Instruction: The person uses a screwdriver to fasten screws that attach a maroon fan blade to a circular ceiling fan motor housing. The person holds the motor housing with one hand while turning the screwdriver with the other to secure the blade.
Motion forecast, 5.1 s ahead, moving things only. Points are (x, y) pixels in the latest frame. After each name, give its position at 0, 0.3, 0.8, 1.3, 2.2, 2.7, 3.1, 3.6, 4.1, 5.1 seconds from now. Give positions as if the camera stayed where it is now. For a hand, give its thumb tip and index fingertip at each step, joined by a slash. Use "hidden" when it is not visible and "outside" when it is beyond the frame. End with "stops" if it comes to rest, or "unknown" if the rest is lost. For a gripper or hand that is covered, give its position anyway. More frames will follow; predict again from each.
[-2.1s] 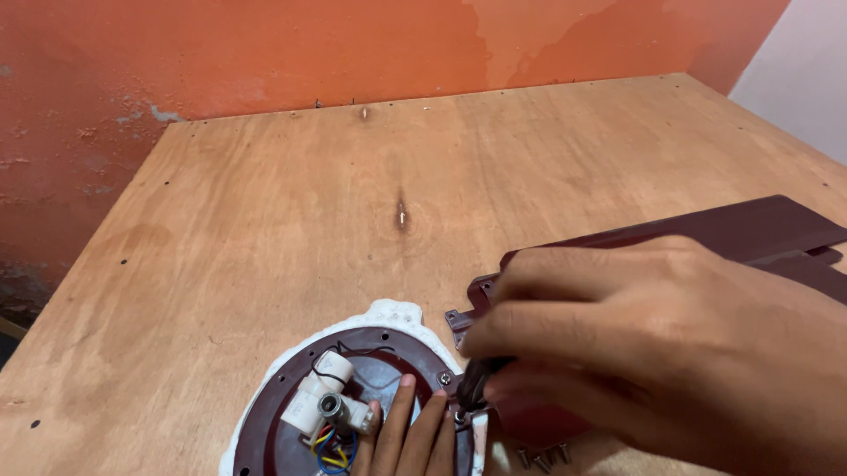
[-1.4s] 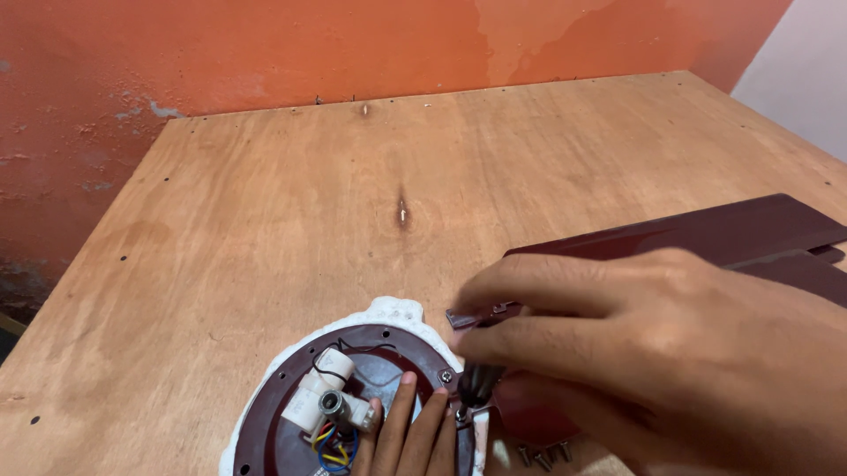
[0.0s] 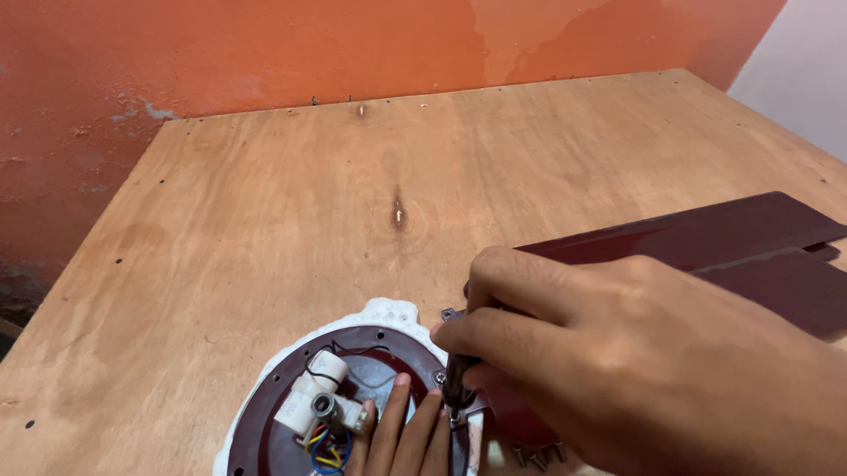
black-handled screwdriver: (458, 377) (468, 366) (438, 376) (436, 385) (464, 374) (511, 343) (466, 365) (462, 361) (459, 367) (431, 393)
small silver screw: (455, 419) (454, 424) (427, 452) (431, 451) (438, 450) (450, 430) (435, 450) hidden hidden (429, 463)
left hand: (441, 437)/(438, 414) (440, 436)/(438, 412) (442, 449)/(440, 405) (467, 467)/(441, 395) outside/(438, 416) outside/(442, 420) outside/(444, 419) (463, 454)/(446, 419) (459, 457)/(448, 429) outside/(439, 445)
right hand: (511, 411)/(466, 333) (477, 384)/(478, 326) (443, 399)/(401, 309) (461, 392)/(426, 310) (473, 380)/(469, 311) (501, 336)/(538, 267) (484, 376)/(476, 305) (488, 369)/(474, 299) (490, 380)/(471, 316) (458, 402)/(421, 336)

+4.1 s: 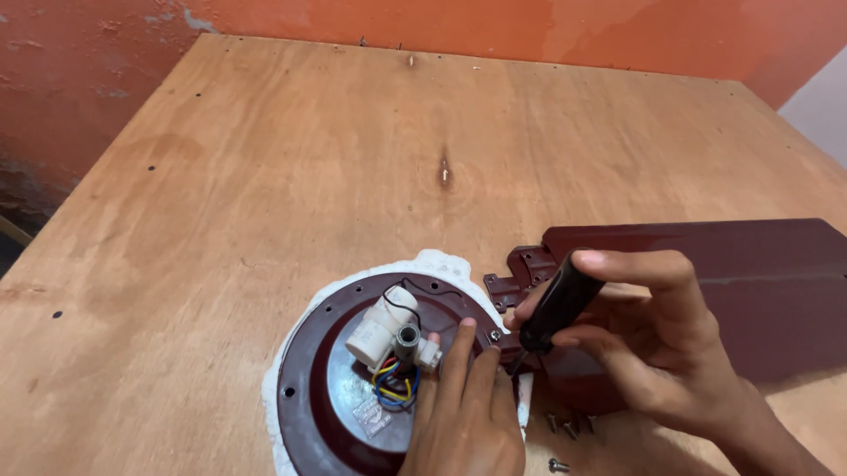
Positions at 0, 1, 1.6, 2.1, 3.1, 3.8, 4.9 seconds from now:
black-handled screwdriver: (552, 312) (528, 330) (541, 322) (559, 334) (548, 326) (550, 309) (544, 299)
left hand: (503, 404)/(492, 378) outside/(493, 388) outside/(487, 392) outside/(500, 394) outside/(514, 396) outside/(512, 385) (508, 475)/(502, 380)
right hand: (574, 332)/(585, 262) (548, 344)/(535, 272) (554, 336)/(537, 289) (562, 347)/(559, 290) (558, 342)/(549, 282) (539, 337)/(555, 262) (562, 305)/(528, 251)

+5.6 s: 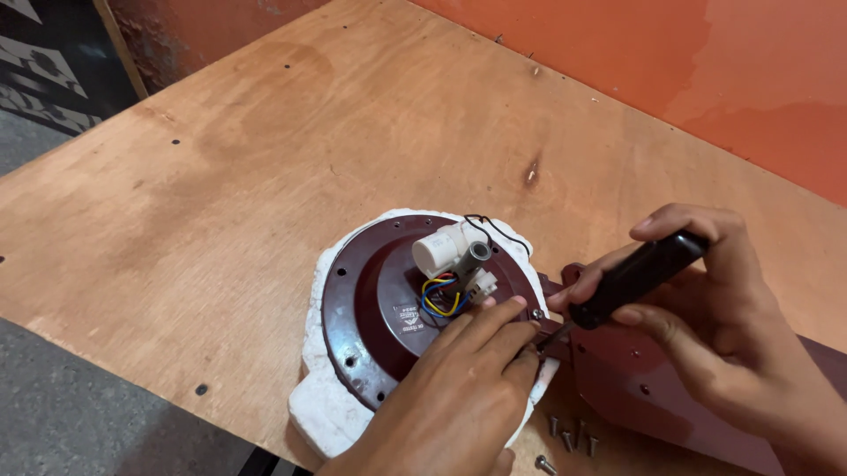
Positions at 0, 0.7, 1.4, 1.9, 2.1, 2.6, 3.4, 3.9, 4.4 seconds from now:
black-handled screwdriver: (622, 287) (623, 281) (619, 281) (621, 283) (617, 284) (587, 297) (645, 322) (664, 355) (662, 356)
small silver screw: (539, 353) (545, 353) (543, 350) (545, 356) (544, 355) (538, 361) (552, 346) (576, 357) (575, 354)
left hand: (495, 436)/(528, 352) (495, 446)/(539, 350) (502, 434)/(525, 336) (508, 452)/(536, 341) (504, 452)/(528, 346) (520, 442)/(530, 356) (525, 420)/(525, 339) (537, 430)/(542, 336) (530, 419)/(536, 339)
right hand: (629, 304)/(637, 230) (630, 305)/(640, 221) (625, 307)/(636, 220) (628, 311)/(642, 219) (622, 318)/(640, 225) (596, 325)/(603, 230) (630, 338)/(701, 269) (627, 363)/(736, 314) (604, 375)/(652, 362)

